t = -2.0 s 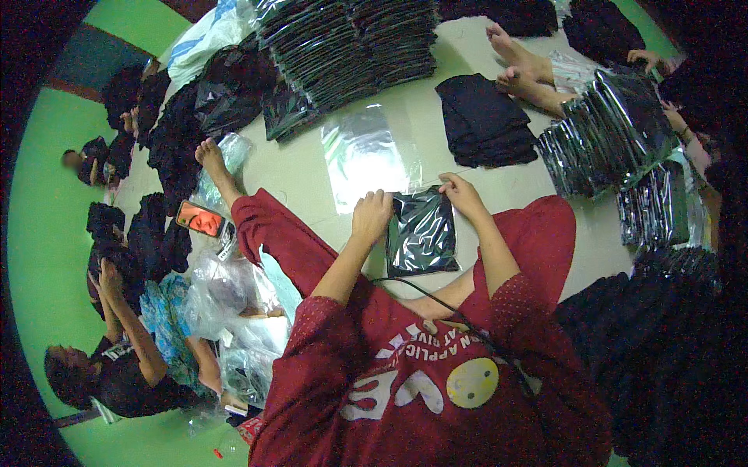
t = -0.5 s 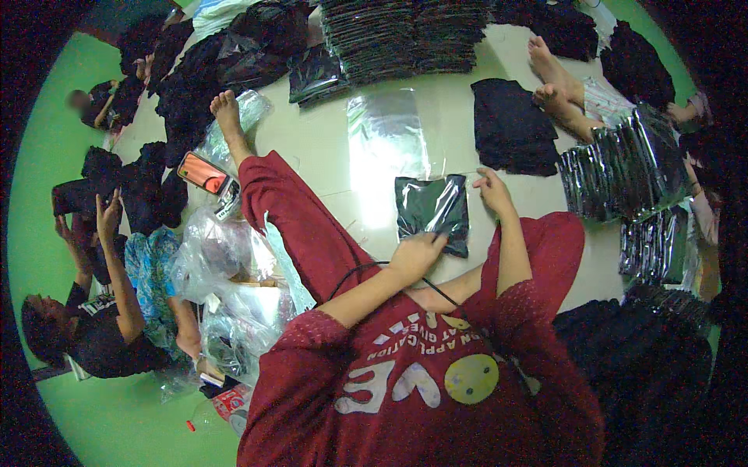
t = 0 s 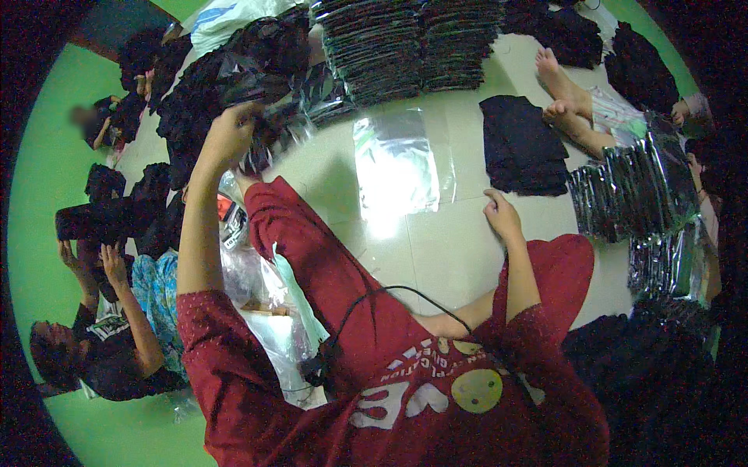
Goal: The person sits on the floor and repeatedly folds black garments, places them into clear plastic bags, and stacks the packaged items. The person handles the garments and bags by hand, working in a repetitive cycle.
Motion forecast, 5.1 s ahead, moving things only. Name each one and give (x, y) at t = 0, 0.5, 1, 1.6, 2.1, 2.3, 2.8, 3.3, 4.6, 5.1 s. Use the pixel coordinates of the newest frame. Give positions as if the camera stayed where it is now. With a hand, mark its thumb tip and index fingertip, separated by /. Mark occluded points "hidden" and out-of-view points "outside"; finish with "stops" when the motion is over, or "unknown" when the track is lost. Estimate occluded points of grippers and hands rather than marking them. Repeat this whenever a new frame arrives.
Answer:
black garment packed in clear plastic: (276, 126) (320, 96) stops
left hand: (252, 123)/(262, 109) (331, 127)/(326, 107) (216, 210)/(199, 206) (232, 216)/(214, 206) (232, 217)/(223, 210) (234, 216)/(227, 208) (237, 214)/(231, 205) (376, 202)/(374, 194) (406, 206)/(400, 204) (385, 188)/(378, 179)
right hand: (488, 207)/(488, 192) (489, 209)/(489, 192) (491, 209)/(491, 192) (491, 208)/(490, 191) (492, 207)/(490, 191) (492, 206)/(490, 190) (491, 208)/(490, 191) (488, 205)/(489, 190) (465, 228)/(460, 212) (478, 222)/(472, 203)

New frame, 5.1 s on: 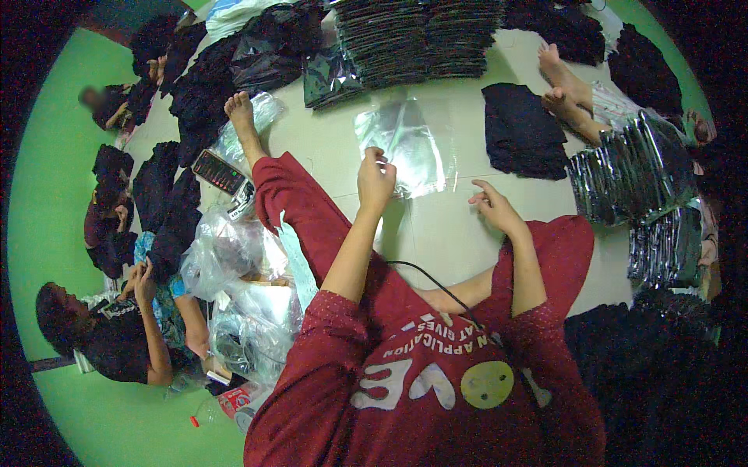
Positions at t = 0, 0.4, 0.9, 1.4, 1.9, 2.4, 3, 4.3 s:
clear plastic bag: (392, 137) (382, 154) (400, 169) (411, 185) (415, 178) (328, 164) stops
clear plastic bag: (394, 139) (385, 157) (406, 173) (423, 191) (447, 191) (441, 188) (423, 183) (425, 203)
left hand: (388, 164)/(381, 155) (378, 180)/(380, 182) (439, 212)/(432, 219) (446, 222)/(442, 227) (409, 197)/(406, 194) (319, 168)/(313, 167) (459, 205)/(449, 194) (421, 204)/(427, 203)
right hand: (477, 201)/(473, 183) (487, 210)/(480, 186) (449, 230)/(443, 205) (456, 223)/(449, 193) (484, 205)/(487, 174) (485, 205)/(488, 173) (473, 207)/(471, 180) (480, 205)/(481, 177)

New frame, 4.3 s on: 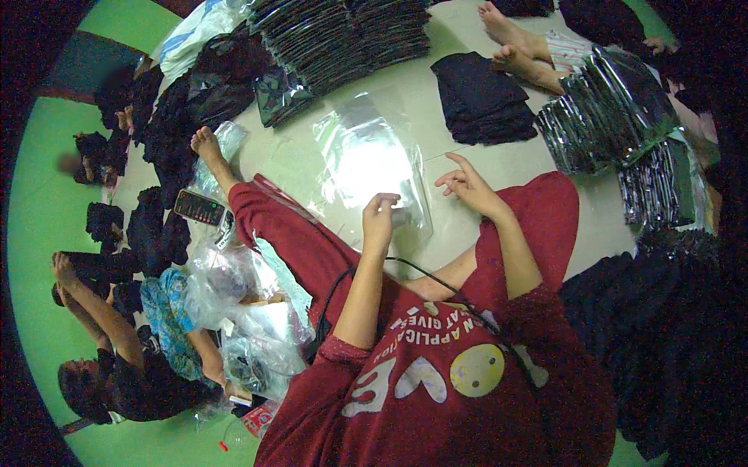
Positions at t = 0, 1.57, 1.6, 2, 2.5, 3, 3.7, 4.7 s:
clear plastic bag: (394, 194) (418, 221) (419, 222) (392, 200) (401, 197) (411, 212) (380, 223) (421, 238)
folded black garment: (480, 93) (480, 93) (480, 93) (480, 93) (477, 96) (473, 93) (384, 140) (372, 215)
left hand: (390, 195)/(396, 193) (432, 234)/(437, 243) (441, 247)/(445, 258) (448, 132)/(451, 132) (447, 101)/(444, 109) (468, 83)/(451, 84) (353, 152)/(355, 126) (333, 237)/(348, 217)
right hand: (450, 184)/(445, 155) (435, 212)/(418, 177) (433, 216)/(412, 185) (407, 229)/(395, 221) (395, 234)/(393, 231) (400, 238)/(396, 232) (398, 233)/(389, 226) (417, 218)/(402, 206)

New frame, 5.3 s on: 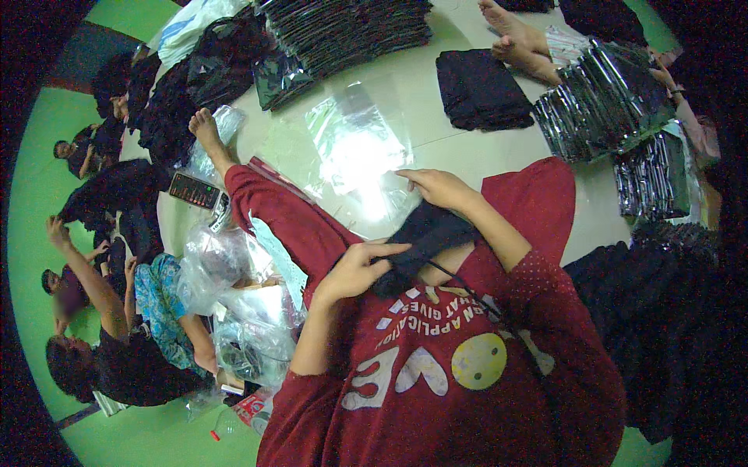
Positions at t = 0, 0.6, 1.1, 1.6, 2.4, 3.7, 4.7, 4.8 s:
clear plastic bag: (396, 203) (383, 155) (381, 141) (387, 156) (384, 147) (389, 132) stops
folded black garment: (421, 242) (391, 198) (386, 188) (388, 190) (389, 189) (393, 148) stops
left hand: (387, 267)/(409, 245) (376, 228)/(377, 208) (378, 206)/(376, 191) (377, 209)/(377, 193) (382, 212)/(380, 194) (399, 176)/(388, 153) (380, 152)/(363, 142) (365, 165)/(355, 163)
right hand: (420, 185)/(399, 173) (413, 154)/(390, 141) (410, 152)/(394, 126) (437, 163)/(437, 140) (418, 172)/(421, 174) (425, 175)/(424, 173) (434, 182)/(429, 172) (435, 182)/(429, 173)

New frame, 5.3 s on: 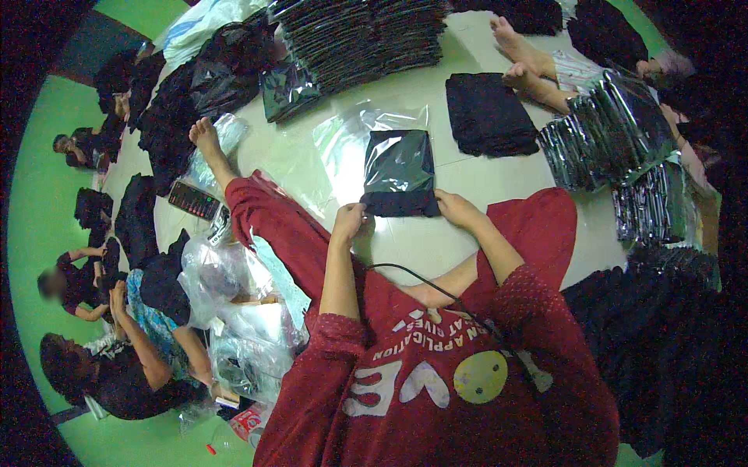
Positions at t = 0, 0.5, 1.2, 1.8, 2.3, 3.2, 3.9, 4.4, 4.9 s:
clear plastic bag: (399, 156) (397, 159) (424, 201) (395, 165) (393, 166) (392, 158) stops
folded black garment: (400, 174) (399, 175) (426, 210) (395, 163) (394, 163) (391, 155) stops
thin clear adhesive backing strip: hidden hidden hidden hidden hidden (403, 204) (398, 206) (251, 235) hidden
left hand: (364, 203)/(366, 213) (363, 210)/(364, 214) (337, 157)/(350, 163) (416, 158)/(394, 135) (429, 174)/(405, 151) (432, 210)/(431, 203) (433, 206)/(431, 196) (220, 246)/(224, 243) (197, 291)/(193, 268)
right hand: (436, 203)/(431, 193) (437, 202)/(431, 192) (478, 145)/(469, 147) (441, 210)/(442, 208) (442, 212)/(443, 210) (437, 159)/(431, 144) (424, 184)/(421, 157) (423, 185)/(420, 160) (457, 161)/(450, 134)

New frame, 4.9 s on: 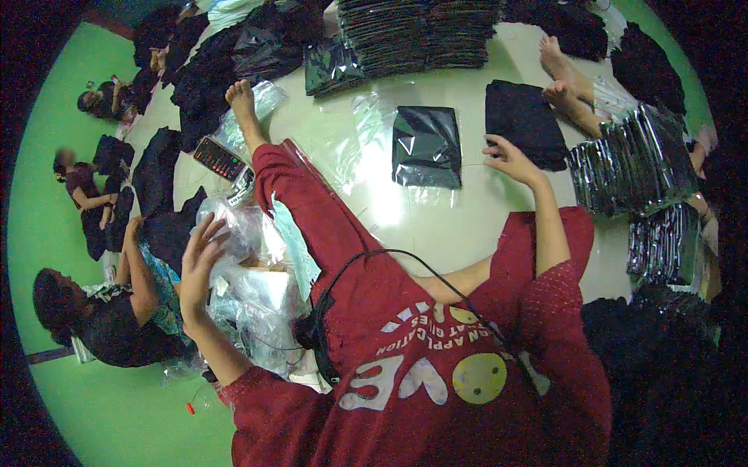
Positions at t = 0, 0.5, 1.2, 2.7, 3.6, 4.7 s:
clear plastic bag: (425, 149) (425, 149) (427, 158) (433, 133) (430, 150) (437, 148)
folded black garment: (425, 146) (425, 146) (427, 157) (433, 133) (431, 149) (437, 148)
left hand: (210, 244)/(210, 221) (353, 188)/(354, 178) (409, 161)/(412, 150) (369, 121)/(370, 121) (399, 191)/(400, 176) (423, 154)/(429, 143)
right hand: (487, 164)/(484, 137) (482, 180)/(480, 159) (491, 186)/(490, 165) (491, 130)/(492, 134) (470, 181)/(473, 185) (486, 185)/(483, 183)

